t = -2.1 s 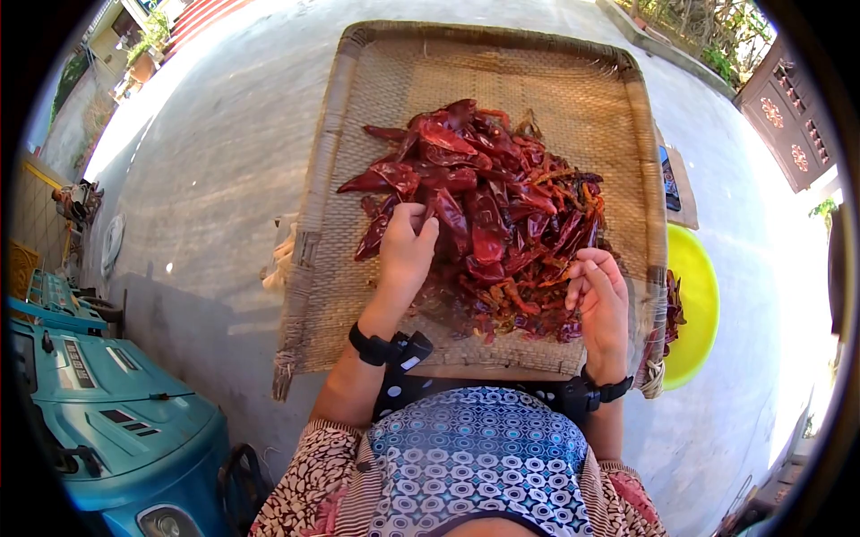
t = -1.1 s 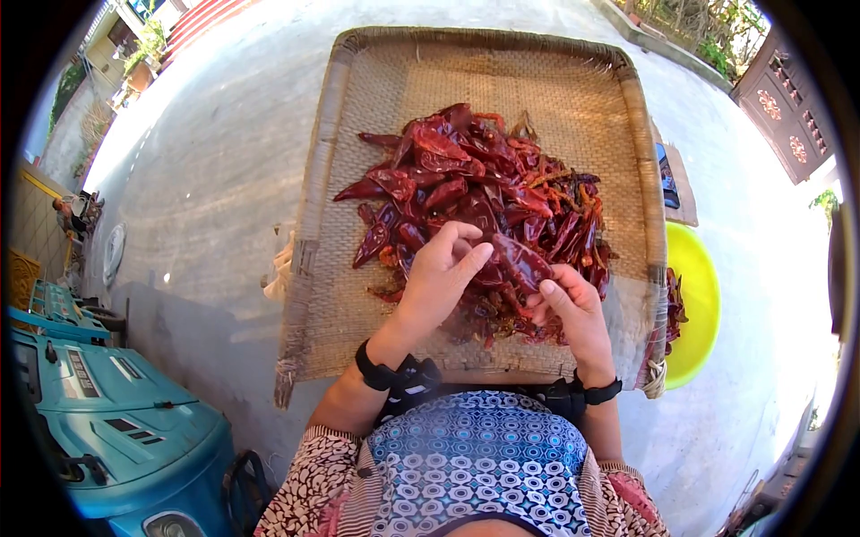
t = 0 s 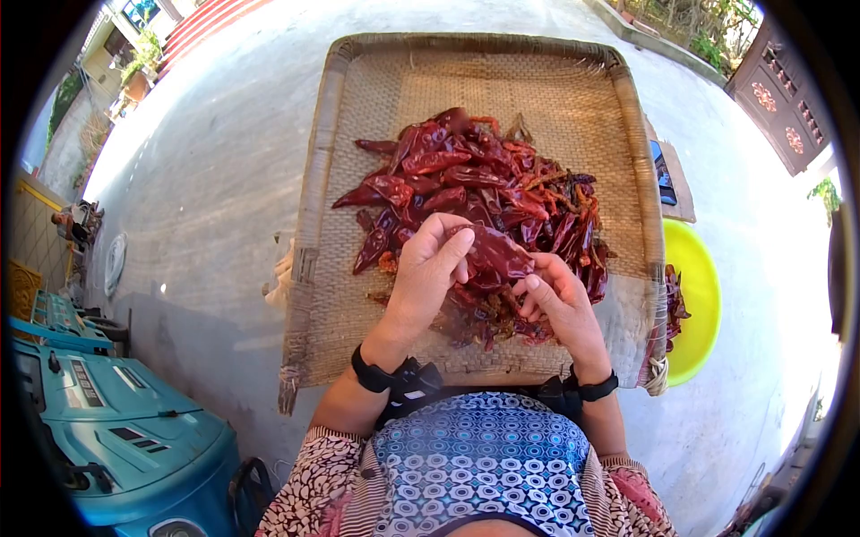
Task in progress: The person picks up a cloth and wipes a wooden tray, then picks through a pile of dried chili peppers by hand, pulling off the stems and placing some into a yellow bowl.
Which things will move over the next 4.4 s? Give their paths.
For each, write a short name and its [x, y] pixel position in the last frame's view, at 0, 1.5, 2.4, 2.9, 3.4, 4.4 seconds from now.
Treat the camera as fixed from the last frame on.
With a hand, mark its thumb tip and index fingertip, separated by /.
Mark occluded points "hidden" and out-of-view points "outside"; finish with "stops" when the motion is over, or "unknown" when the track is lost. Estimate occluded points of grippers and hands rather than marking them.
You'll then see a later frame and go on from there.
broad dark red dried chili: [494, 251] [493, 273] [498, 270] [509, 289] [692, 269] hidden
left hand: [468, 231]/[471, 228] [488, 272]/[492, 275] [487, 271]/[488, 268] [494, 279]/[507, 283] [496, 277]/[503, 273] [514, 288]/[519, 284]
right hand: [533, 274]/[523, 266] [510, 300]/[505, 302] [567, 277]/[557, 265] [524, 290]/[516, 293] [686, 271]/[674, 262] [557, 309]/[554, 281]

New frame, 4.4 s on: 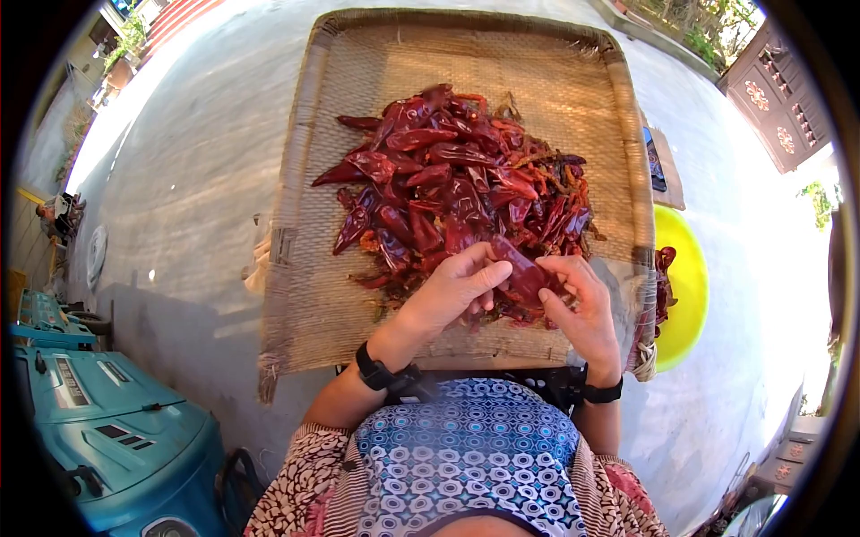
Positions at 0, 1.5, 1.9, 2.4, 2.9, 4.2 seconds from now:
small maroon dried chili: hidden [498, 251] [494, 264] [679, 252] hidden hidden
broad maroon dried chili: hidden hidden hidden [464, 215] [492, 240] [666, 259]
left hand: [504, 268]/[508, 265] [480, 248]/[485, 228] [472, 254]/[482, 244] [442, 209]/[461, 178] [463, 251]/[459, 222] [358, 226]/[350, 215]
right hand: [548, 291]/[545, 262] [517, 273]/[518, 258] [512, 277]/[503, 287] [676, 263]/[659, 245] [557, 257]/[550, 240] [659, 266]/[648, 251]

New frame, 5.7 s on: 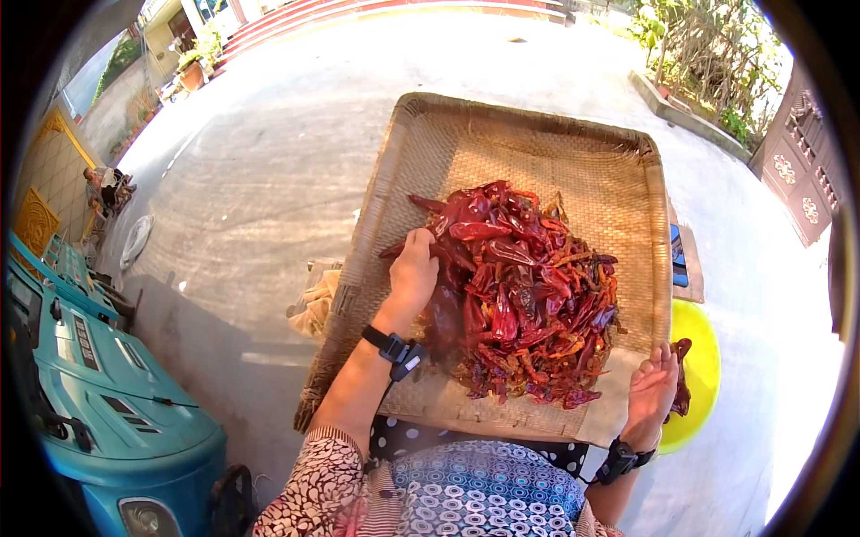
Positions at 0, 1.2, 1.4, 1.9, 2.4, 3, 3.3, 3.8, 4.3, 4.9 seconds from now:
long dark red dried chili: hidden [473, 359] [487, 356] [509, 340] [579, 321] hidden hidden hidden hidden hidden
glossy maroon dried chili: hidden hidden hidden hidden hidden [515, 256] [530, 308] [535, 334] [686, 346] hidden
slender bright red dried chili: hidden hidden hidden hidden hidden hidden [478, 230] [478, 230] [479, 230] [531, 346]
left hand: [433, 257]/[431, 240] [460, 351]/[467, 337] [464, 353]/[465, 339] [508, 358]/[513, 348] [503, 334]/[500, 323] [506, 267]/[509, 242] [533, 318]/[534, 306] [530, 336]/[538, 329] [462, 239]/[456, 216] [512, 346]/[511, 338]
right hand: [674, 356]/[666, 343] [690, 362]/[681, 351] [670, 362]/[658, 348] [522, 375]/[515, 366] [586, 353]/[582, 351] [643, 340]/[636, 331] [565, 332]/[556, 323] [560, 344]/[557, 339] [691, 361]/[679, 344] [563, 340]/[554, 333]

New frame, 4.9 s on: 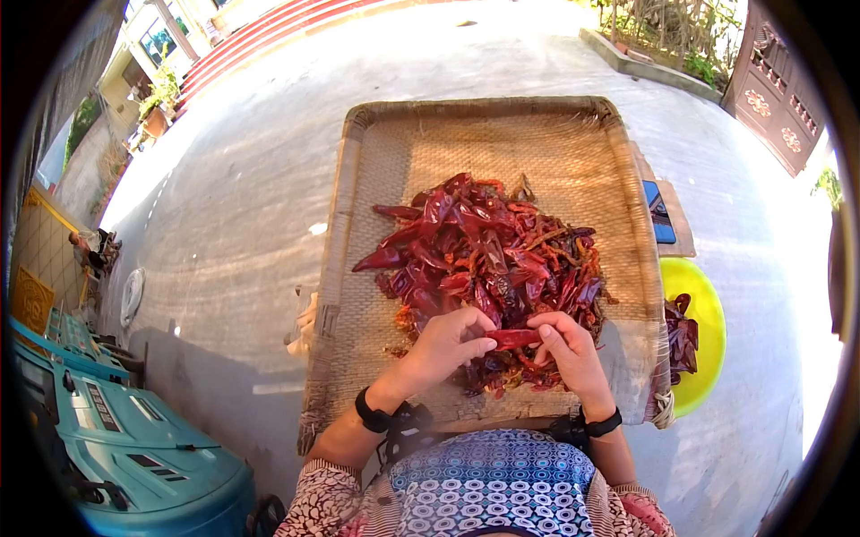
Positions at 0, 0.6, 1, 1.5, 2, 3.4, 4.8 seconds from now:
slender bright red dried chili: [512, 338] [679, 288] hidden hidden hidden hidden hidden
pointed dark red dried chili: [379, 259] [393, 257] [411, 266] [497, 339] [617, 297] hidden hidden
short red dried chili: hidden hidden hidden hidden hidden [508, 343] [621, 301]
left hand: [492, 341]/[491, 333] [388, 271]/[382, 252] [402, 279]/[400, 263] [481, 343]/[486, 328] [460, 268]/[454, 242] [492, 341]/[479, 338] [479, 324]/[489, 303]
right hand: [544, 327]/[535, 320] [675, 314]/[662, 302] [630, 310]/[616, 302] [506, 343]/[506, 330] [633, 307]/[624, 305] [531, 344]/[529, 338] [622, 313]/[616, 311]

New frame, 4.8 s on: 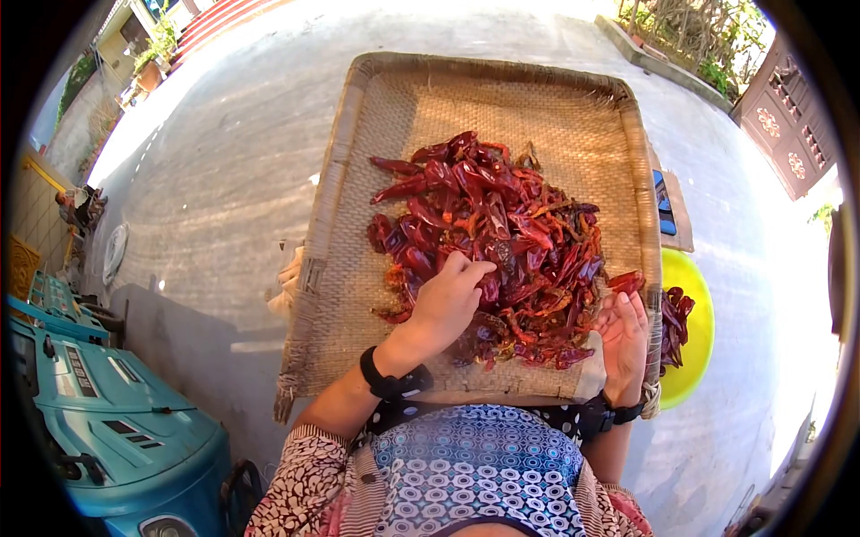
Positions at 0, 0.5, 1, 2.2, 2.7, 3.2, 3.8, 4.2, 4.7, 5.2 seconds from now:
large maroon dried chili: hidden hidden hidden [484, 263] [503, 293] [686, 283] hidden hidden hidden hidden
tapered red dried chili: [400, 189] [400, 189] [400, 189] [400, 189] [400, 189] [417, 194] [470, 226] [503, 308] [680, 278] hidden
wide dark red dried chili: hidden hidden hidden hidden hidden hidden hidden hidden [422, 233] [466, 263]
left hand: [477, 290]/[490, 268] [477, 301]/[491, 283] [500, 319]/[504, 302] [475, 259]/[479, 253] [491, 277]/[505, 281] [413, 206]/[407, 197] [453, 249]/[449, 245] [482, 322]/[484, 315] [427, 241]/[413, 221] [463, 275]/[465, 265]
right hand: [625, 295]/[618, 293] [601, 297]/[587, 289] [506, 329]/[503, 323] [528, 307]/[523, 292] [527, 309]/[518, 299] [682, 311]/[672, 296] [575, 297]/[564, 283] [516, 315]/[508, 315] [685, 309]/[670, 294] [559, 300]/[549, 286]

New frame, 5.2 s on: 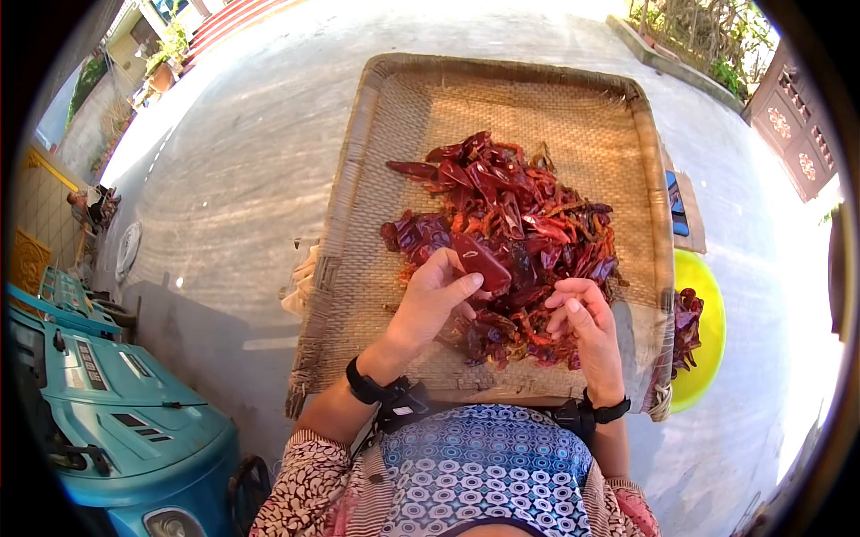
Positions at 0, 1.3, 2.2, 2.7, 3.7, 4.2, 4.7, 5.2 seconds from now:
narrow dark red dried chili: [411, 169] [421, 178] [500, 326] [705, 294] hidden hidden hidden hidden
smooth dark red dried chili: hidden hidden hidden [436, 253] [487, 317] [616, 273] hidden hidden
wrinkled maroon dried chili: hidden hidden hidden hidden hidden hidden [410, 241] [496, 330]
left hand: [477, 273]/[478, 263] [408, 179]/[415, 161] [502, 336]/[513, 309] [427, 268]/[433, 242] [473, 300]/[472, 298] [440, 256]/[436, 233] [422, 248]/[419, 235] [482, 317]/[483, 315]
right hand: [572, 299]/[562, 285] [693, 317]/[679, 294] [516, 333]/[511, 326] [707, 318]/[697, 301] [507, 336]/[502, 324] [621, 300]/[607, 291] [646, 299]/[631, 284] [514, 338]/[512, 321]

